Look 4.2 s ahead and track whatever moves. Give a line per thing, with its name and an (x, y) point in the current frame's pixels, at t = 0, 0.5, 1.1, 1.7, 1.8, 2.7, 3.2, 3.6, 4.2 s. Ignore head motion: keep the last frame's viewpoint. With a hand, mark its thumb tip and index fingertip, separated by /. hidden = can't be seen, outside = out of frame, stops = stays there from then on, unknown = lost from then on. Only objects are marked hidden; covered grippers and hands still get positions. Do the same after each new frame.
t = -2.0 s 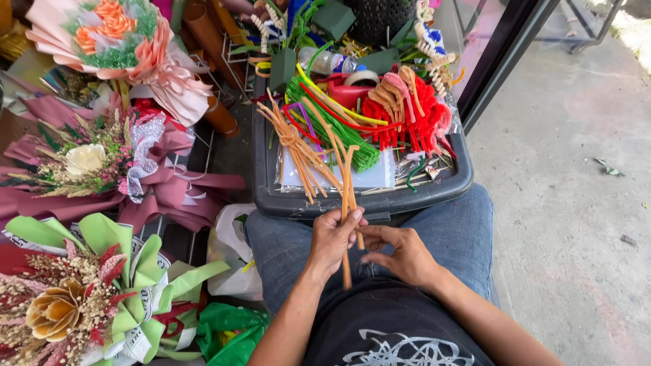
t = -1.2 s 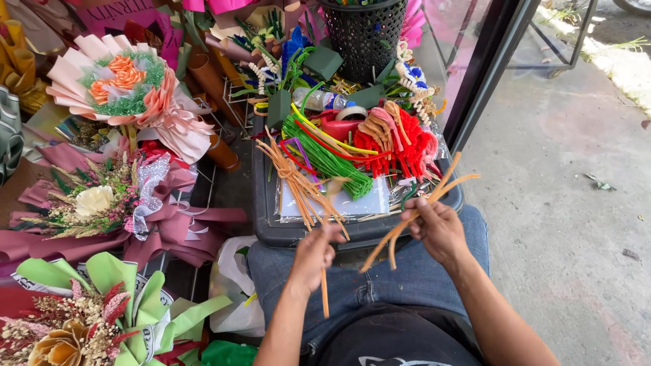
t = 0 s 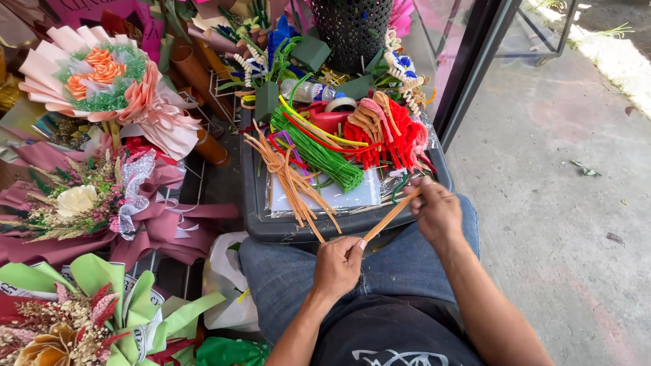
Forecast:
small bunch of orange pipe cleaners: (391, 216) (365, 240) (370, 216) (361, 228) (357, 230) (341, 223) stops
left hand: (360, 242)/(367, 246) (357, 237)/(365, 238) (362, 236)/(368, 239) (371, 240)/(374, 252) (368, 239)/(372, 252) (345, 221)/(347, 217) (345, 220)/(346, 215) (341, 218)/(343, 212) (333, 221)/(335, 220)
right hand: (428, 177)/(414, 181) (368, 243)/(364, 229) (381, 208)/(375, 213) (360, 215)/(354, 213) (355, 217)/(349, 214) (355, 243)/(356, 246) (353, 249)/(352, 254) (350, 251)/(349, 262) (367, 246)/(377, 263)

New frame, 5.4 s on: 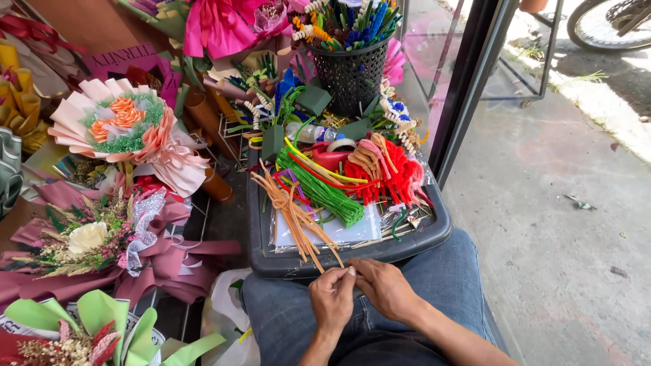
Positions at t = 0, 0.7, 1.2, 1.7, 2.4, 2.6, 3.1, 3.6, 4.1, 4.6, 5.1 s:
small bunch of orange pipe cleaners: (352, 272) (370, 308) (374, 305) (357, 276) (295, 247) (292, 253) (342, 288) (350, 275) (339, 269) (360, 270) (360, 277)
long orange pipe cleaner: (298, 231) (298, 231) (298, 231) (298, 231) (301, 243) (304, 241) (365, 275) (380, 252) (409, 232) (388, 241) (365, 288)
left hand: (352, 269)/(355, 279) (363, 298)/(358, 312) (353, 289)/(346, 306) (349, 268)/(364, 271) (299, 237)/(300, 241) (301, 230)/(303, 233) (363, 275)/(361, 283) (358, 272)/(360, 276) (339, 273)/(341, 256) (350, 280)/(355, 274) (354, 277)/(357, 280)
right hand: (353, 278)/(347, 263) (367, 306)/(369, 319) (370, 301)/(371, 321) (360, 284)/(358, 298) (364, 303)/(357, 301) (369, 299)/(363, 298) (353, 251)/(344, 258) (362, 252)/(359, 254) (396, 228)/(386, 230) (371, 258)/(370, 255) (367, 281)/(361, 278)

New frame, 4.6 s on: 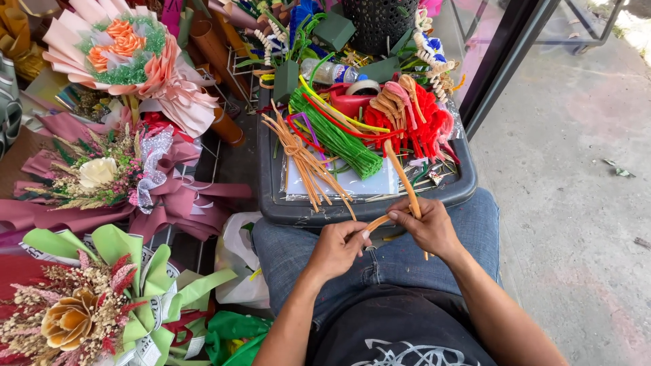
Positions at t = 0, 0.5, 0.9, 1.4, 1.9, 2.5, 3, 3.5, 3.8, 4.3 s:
small bunch of orange pipe cleaners: (376, 224) (375, 231) (373, 229) (376, 225) (362, 219) (353, 216) (365, 219) (367, 228) (373, 248) (367, 234)
long orange pipe cleaner: (412, 197) (381, 244) (381, 235) (406, 206) (388, 212) (364, 239) (375, 236) (371, 241) (383, 252) (392, 222)
left hand: (365, 233)/(370, 227) (368, 231)/(371, 233) (363, 233)/(367, 234) (376, 235)/(380, 243) (369, 228)/(370, 244) (365, 216)/(371, 222) (357, 218)/(360, 222) (363, 224)/(364, 233) (374, 244)/(364, 255) (351, 216)/(364, 218)
right hand: (388, 213)/(388, 210) (382, 236)/(376, 232) (385, 234)/(378, 234) (376, 216)/(376, 218) (373, 217)/(368, 213) (377, 236)/(363, 215) (381, 236)/(370, 207) (376, 236)/(369, 232) (375, 253)/(384, 267) (369, 229)/(357, 233)

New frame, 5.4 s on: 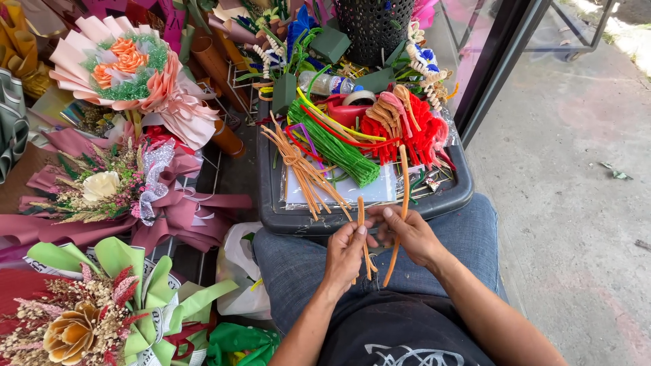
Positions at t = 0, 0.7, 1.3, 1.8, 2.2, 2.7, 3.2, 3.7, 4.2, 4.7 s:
small bunch of orange pipe cleaners: (363, 236) (373, 229) (367, 237) (370, 234) (373, 235) (366, 232) (352, 222) (350, 222) (377, 215) (364, 240)
long orange pipe cleaner: (404, 211) (412, 203) (380, 242) (382, 227) (394, 219) (384, 222) (362, 238) (363, 242) (392, 232) (386, 256)
left hand: (363, 227)/(373, 225) (369, 240)/(374, 242) (358, 237)/(364, 237) (364, 237)/(367, 245) (369, 239)/(374, 248) (366, 238)/(370, 248) (362, 221)/(367, 226) (359, 222)/(357, 220) (315, 222)/(324, 237) (354, 234)/(357, 252)
right hand: (385, 208)/(367, 210) (380, 213)/(383, 212) (381, 242)/(377, 240) (381, 235)/(380, 233) (372, 225)/(374, 223) (369, 226)/(367, 223) (369, 239)/(362, 215) (365, 238)/(358, 223) (409, 229)/(390, 214) (396, 242)/(376, 235)

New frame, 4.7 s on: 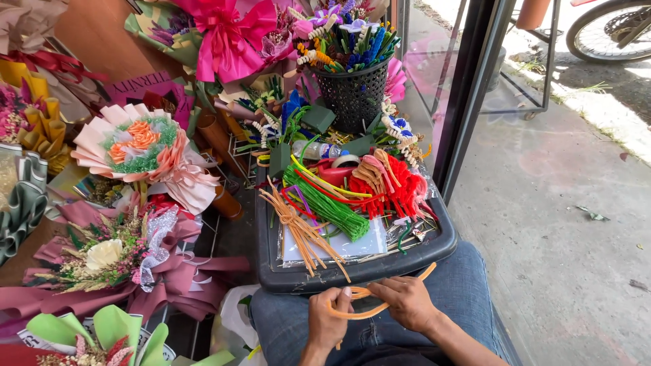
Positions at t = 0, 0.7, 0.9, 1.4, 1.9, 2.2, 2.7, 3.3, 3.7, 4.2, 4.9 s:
small bunch of orange pipe cleaners: (358, 293) (361, 296) (360, 295) (357, 291) (354, 287) (358, 291) (361, 292) (360, 293) (361, 292) (355, 289) (359, 279)
long orange pipe cleaner: (381, 308) (369, 305) (370, 309) (379, 311) (381, 280) (385, 284) (388, 284) (376, 288) (381, 288) (379, 282) (355, 273)
left hand: (349, 287)/(353, 306) (360, 293)/(357, 306) (364, 299)/(359, 308) (378, 314)/(370, 322) (360, 288)/(361, 292) (356, 293)/(361, 288) (355, 296)/(361, 287) (360, 292)/(362, 285) (355, 296)/(357, 292) (345, 283)/(349, 297) (351, 280)/(356, 271)
right hand: (389, 292)/(369, 287) (368, 300)/(367, 298) (369, 303)/(373, 309) (376, 321)/(388, 332) (369, 300)/(368, 298) (368, 304)/(368, 297) (369, 307)/(372, 297) (366, 309)/(366, 305) (367, 309)/(367, 306) (368, 304)/(364, 299) (366, 284)/(368, 293)

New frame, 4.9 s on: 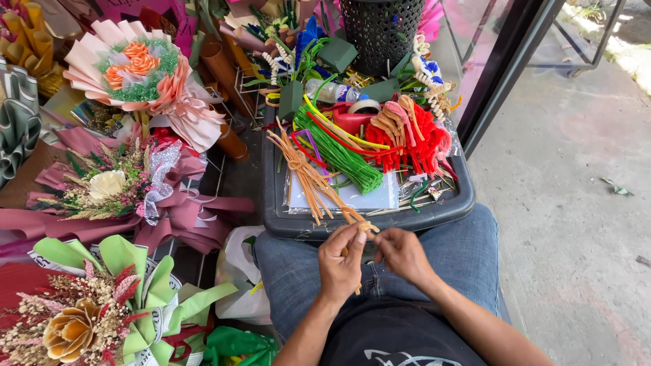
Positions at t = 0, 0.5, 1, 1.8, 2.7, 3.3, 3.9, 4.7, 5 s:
small bunch of orange pipe cleaners: (369, 233) (359, 243) (372, 235) (372, 238) (371, 257) (371, 252) (372, 264) (377, 279) (371, 277)
long orange pipe cleaner: (366, 226) (353, 217) (366, 231) (366, 233) (358, 235) (360, 235) (363, 236) (360, 245) (354, 246)
left hand: (363, 234)/(369, 225) (349, 228)/(354, 219) (365, 236)/(367, 233) (364, 239)/(365, 236) (368, 253)/(368, 259) (373, 251)/(374, 259) (378, 258)/(378, 274) (312, 216)/(313, 213) (300, 218)/(305, 215)
right hand: (375, 238)/(376, 247) (370, 250)/(366, 257) (374, 239)/(371, 243) (376, 239)/(373, 241) (377, 244)/(373, 242) (369, 250)/(368, 243) (377, 244)/(375, 246) (380, 258)/(381, 260) (375, 258)/(375, 259)

